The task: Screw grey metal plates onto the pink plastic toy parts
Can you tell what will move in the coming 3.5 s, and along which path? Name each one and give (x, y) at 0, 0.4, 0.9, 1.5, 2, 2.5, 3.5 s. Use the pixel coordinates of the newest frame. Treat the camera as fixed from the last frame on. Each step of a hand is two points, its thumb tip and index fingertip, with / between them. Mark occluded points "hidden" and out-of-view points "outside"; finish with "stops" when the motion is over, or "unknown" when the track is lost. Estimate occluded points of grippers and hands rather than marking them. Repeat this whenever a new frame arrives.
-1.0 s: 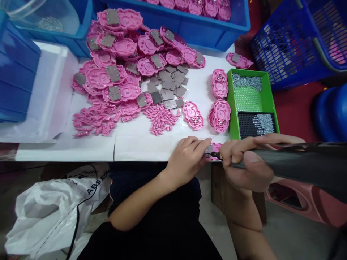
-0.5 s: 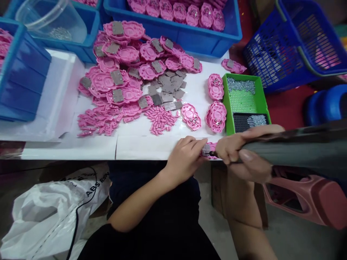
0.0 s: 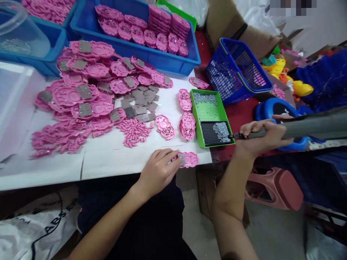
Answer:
grey electric screwdriver: (296, 129) (287, 120) (285, 117) (241, 153) (227, 155) (225, 152) (244, 148)
left hand: (180, 164)/(182, 160) (181, 162)/(183, 158) (181, 161)/(183, 155) (183, 163)/(181, 151) (184, 163)/(181, 149) (184, 162)/(181, 150) (186, 161)/(183, 148)
right hand: (268, 122)/(272, 122) (256, 116)/(267, 112) (252, 117)/(262, 114) (206, 151)/(216, 140) (198, 152)/(207, 143) (200, 148)/(211, 138) (212, 147)/(217, 137)

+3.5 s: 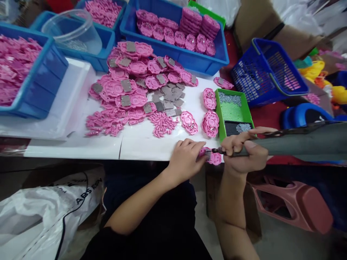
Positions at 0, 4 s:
grey electric screwdriver: (282, 144) (346, 136)
pink plastic toy shell: (211, 155) (169, 74)
grey metal plate: (208, 155) (166, 71)
left hand: (208, 157)/(206, 144) (182, 151)/(181, 144)
right hand: (244, 142)/(250, 134) (304, 129)/(314, 123)

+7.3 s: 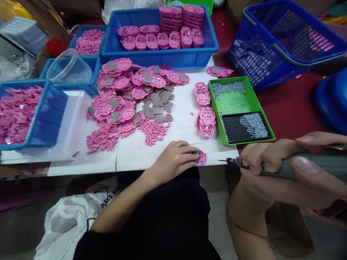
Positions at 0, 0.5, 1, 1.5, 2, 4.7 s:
grey electric screwdriver: (282, 162) (259, 152) (252, 153) (243, 151) (237, 149) hidden

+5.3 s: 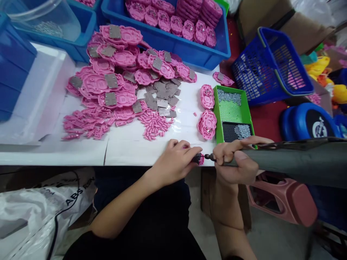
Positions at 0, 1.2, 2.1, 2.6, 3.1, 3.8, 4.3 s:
grey electric screwdriver: (279, 158) (285, 177) (277, 162) (294, 146) outside outside outside
left hand: (196, 162)/(200, 151) (199, 163)/(196, 162) (197, 165)/(200, 152) (196, 165)/(200, 154) (197, 163)/(201, 158) (198, 163)/(203, 157) (202, 170)/(204, 154)
right hand: (235, 152)/(250, 142) (251, 169)/(267, 158) (237, 152)/(250, 143) (224, 149)/(232, 139) (315, 132)/(317, 135) (292, 126)/(308, 125) (290, 128)/(309, 124)

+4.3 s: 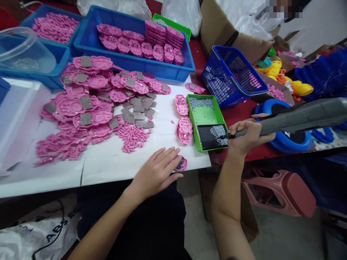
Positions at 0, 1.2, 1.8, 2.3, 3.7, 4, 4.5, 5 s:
grey electric screwdriver: (287, 121) (259, 167) (241, 166) (234, 139) (296, 116) (285, 110) (278, 112) (275, 139)
pink plastic toy shell: (176, 162) (169, 158) (173, 157) (174, 156) (175, 160) (174, 158) (172, 157) (180, 159)
grey metal plate: (180, 164) hidden (180, 162) (180, 159) (180, 165) (177, 166) (172, 163) (176, 162)
left hand: (182, 174)/(182, 158) (192, 165)/(193, 164) (190, 166)/(183, 161) (185, 164)/(177, 159) (177, 167)/(183, 160) (174, 167)/(183, 160) (176, 163)/(175, 151) (177, 167)/(182, 149)
right hand: (247, 123)/(261, 118) (244, 166)/(254, 150) (220, 163)/(232, 151) (197, 140)/(205, 134) (253, 117)/(266, 113) (247, 113)/(255, 109) (245, 113)/(252, 110) (264, 129)/(264, 126)

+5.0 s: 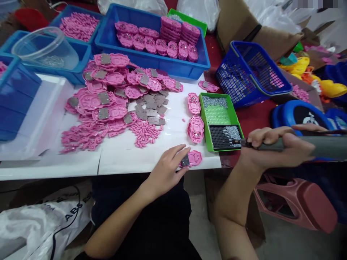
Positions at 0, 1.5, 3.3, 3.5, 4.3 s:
grey electric screwdriver: (298, 145) (244, 135) hidden (292, 175) (301, 168)
pink plastic toy shell: (190, 159) (190, 162) (142, 77) (140, 70) hidden
left hand: (186, 166)/(192, 148) (186, 167)/(191, 146) (153, 86)/(158, 80) (146, 70)/(151, 71) (196, 146)/(208, 119)
right hand: (286, 133)/(286, 130) (201, 138)/(211, 128) unknown

